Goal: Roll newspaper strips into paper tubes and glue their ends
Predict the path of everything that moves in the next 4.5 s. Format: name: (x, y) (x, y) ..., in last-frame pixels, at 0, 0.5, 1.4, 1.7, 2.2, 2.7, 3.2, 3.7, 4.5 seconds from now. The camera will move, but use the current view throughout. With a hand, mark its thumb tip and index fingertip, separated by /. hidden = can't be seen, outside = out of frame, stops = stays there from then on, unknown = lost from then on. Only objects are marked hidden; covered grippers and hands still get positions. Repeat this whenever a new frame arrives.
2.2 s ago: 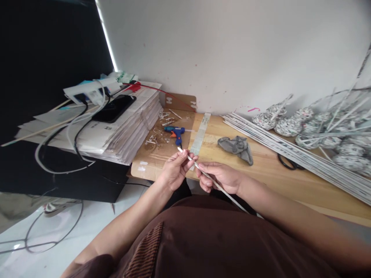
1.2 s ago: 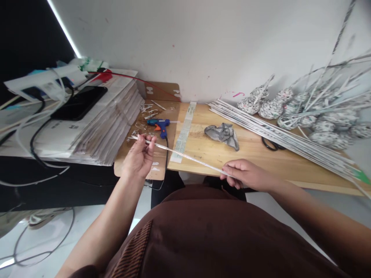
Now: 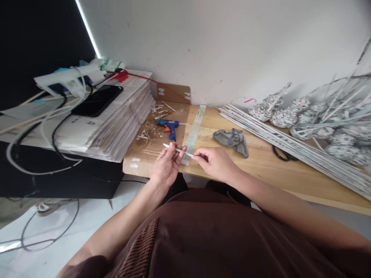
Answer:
rolled paper tube: (223, 165) (214, 176) (212, 174) (215, 180) (217, 179) (218, 179) (220, 177) (219, 179) (216, 175)
left hand: (175, 144)/(175, 146) (176, 143)/(179, 145) (173, 142)/(177, 142) (176, 147)/(177, 143) (169, 144)/(171, 141) (162, 141)/(165, 139) (160, 141)/(163, 140) (158, 140)/(161, 139) (158, 139)/(160, 137)
right hand: (193, 157)/(195, 161) (196, 160)/(194, 171) (194, 166)/(196, 172) (198, 166)/(198, 179) (213, 174)/(209, 190) (225, 180)/(221, 196) (230, 181)/(226, 197) (233, 182)/(228, 196) (223, 177)/(221, 188)

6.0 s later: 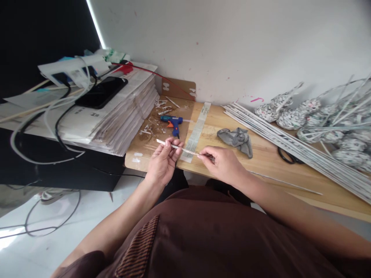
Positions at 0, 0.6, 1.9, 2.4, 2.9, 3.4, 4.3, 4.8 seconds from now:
rolled paper tube: (229, 164) (212, 172) (211, 179) (207, 170) (221, 162) (222, 164) (223, 165) (224, 159)
left hand: (170, 142)/(172, 140) (174, 143)/(176, 141) (178, 146)/(180, 146) (167, 144)/(169, 144) (169, 142)/(172, 141) (170, 146)/(172, 142) (173, 147)/(170, 151) (168, 146)/(167, 148)
right hand: (198, 158)/(200, 159) (191, 157)/(195, 167) (186, 158)/(189, 170) (202, 173)/(201, 178) (195, 151)/(192, 150) (176, 148)/(177, 152) (178, 148)/(177, 150) (177, 146)/(176, 148)

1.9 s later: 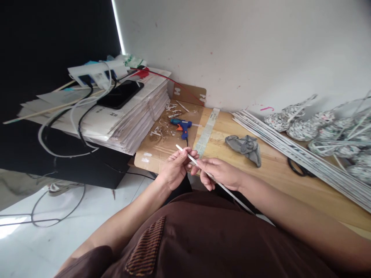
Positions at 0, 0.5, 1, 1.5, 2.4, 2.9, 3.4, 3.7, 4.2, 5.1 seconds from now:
rolled paper tube: (220, 185) (216, 175) (231, 169) (232, 170) (233, 171) (233, 166) (234, 169) (231, 169) (226, 167) (213, 164)
blue hot glue gun: (184, 126) (184, 126) (184, 126) (184, 126) (184, 126) (184, 126) (184, 126) (184, 126) (184, 126) (194, 110)
left hand: (188, 150)/(190, 149) (177, 146)/(179, 146) (180, 145)/(183, 144) (180, 148)/(183, 145) (183, 150)/(179, 154) (178, 149)/(177, 150) (181, 149)/(179, 152) (181, 149)/(180, 150) (176, 146)/(175, 148) (174, 146)/(171, 147)
right hand: (196, 161)/(198, 174) (211, 178)/(209, 183) (205, 156)/(202, 154) (186, 151)/(186, 155) (187, 151)/(186, 153) (187, 150)/(185, 151) (187, 153)/(184, 155) (184, 148)/(184, 149) (188, 129)/(191, 135) (191, 124)/(191, 123)

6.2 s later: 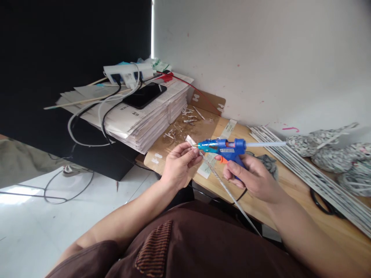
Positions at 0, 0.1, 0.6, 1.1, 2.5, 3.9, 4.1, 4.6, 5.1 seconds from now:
blue hot glue gun: (228, 149) (232, 146) (226, 146) (227, 146) (228, 154) (231, 155) (231, 156) (226, 159) (226, 159)
right hand: (228, 162)/(225, 166) (231, 159)/(226, 162) (227, 157)/(220, 162) (230, 156)/(228, 165) (224, 170)/(220, 165) (225, 169)/(220, 156) (225, 171)/(220, 160) (222, 173)/(218, 160) (222, 173)/(218, 164)

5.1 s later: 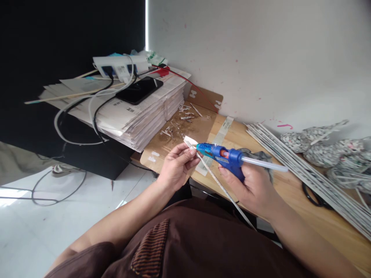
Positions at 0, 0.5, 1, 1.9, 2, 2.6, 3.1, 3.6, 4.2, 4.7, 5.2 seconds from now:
rolled paper tube: (223, 188) (222, 188) (219, 188) (231, 194) (235, 194) (242, 192) (243, 197) (247, 201) (247, 208) (242, 204) (242, 211)
blue hot glue gun: (226, 157) (228, 151) (207, 132) (197, 131) stops
left hand: (195, 150)/(190, 146) (194, 150)/(188, 146) (189, 152)/(184, 149) (199, 153)/(195, 152) (203, 155)/(199, 154) (206, 162)/(204, 158) (211, 165)/(206, 162) (216, 167)/(209, 162) (215, 167)/(207, 164) (208, 160)/(204, 161) (213, 167)/(208, 164)
right hand: (222, 171)/(218, 161) (223, 165)/(220, 158) (209, 131)/(202, 142) (208, 168)/(207, 163) (213, 174)/(214, 167) (220, 177)/(219, 179) (220, 180)/(217, 184) (224, 176)/(221, 190) (222, 181)/(218, 196) (222, 182)/(216, 193) (218, 175)/(215, 189)

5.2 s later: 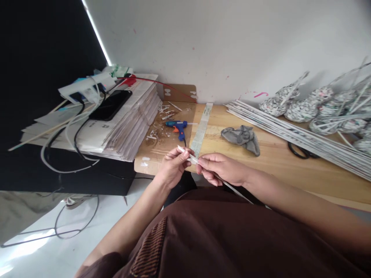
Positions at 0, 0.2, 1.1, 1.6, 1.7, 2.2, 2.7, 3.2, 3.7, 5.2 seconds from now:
rolled paper tube: (224, 183) (225, 182) (228, 180) (224, 169) (223, 170) (214, 164) (214, 156) (211, 159) (197, 153) (191, 155)
left hand: (190, 153)/(189, 152) (190, 153)/(190, 150) (194, 151)/(193, 150) (194, 149)/(192, 149) (192, 149)/(191, 149) (189, 147)/(187, 148) (200, 150)/(197, 150) (207, 156)/(203, 153) (214, 158)/(210, 156) (216, 161)/(212, 159)
right hand: (197, 159)/(200, 172) (197, 160)/(201, 172) (200, 158)/(200, 170) (207, 162)/(207, 170) (206, 161)/(205, 172) (210, 166)/(209, 173) (222, 163)/(220, 163) (221, 161)/(216, 173) (220, 164)/(220, 168) (221, 165)/(222, 168)

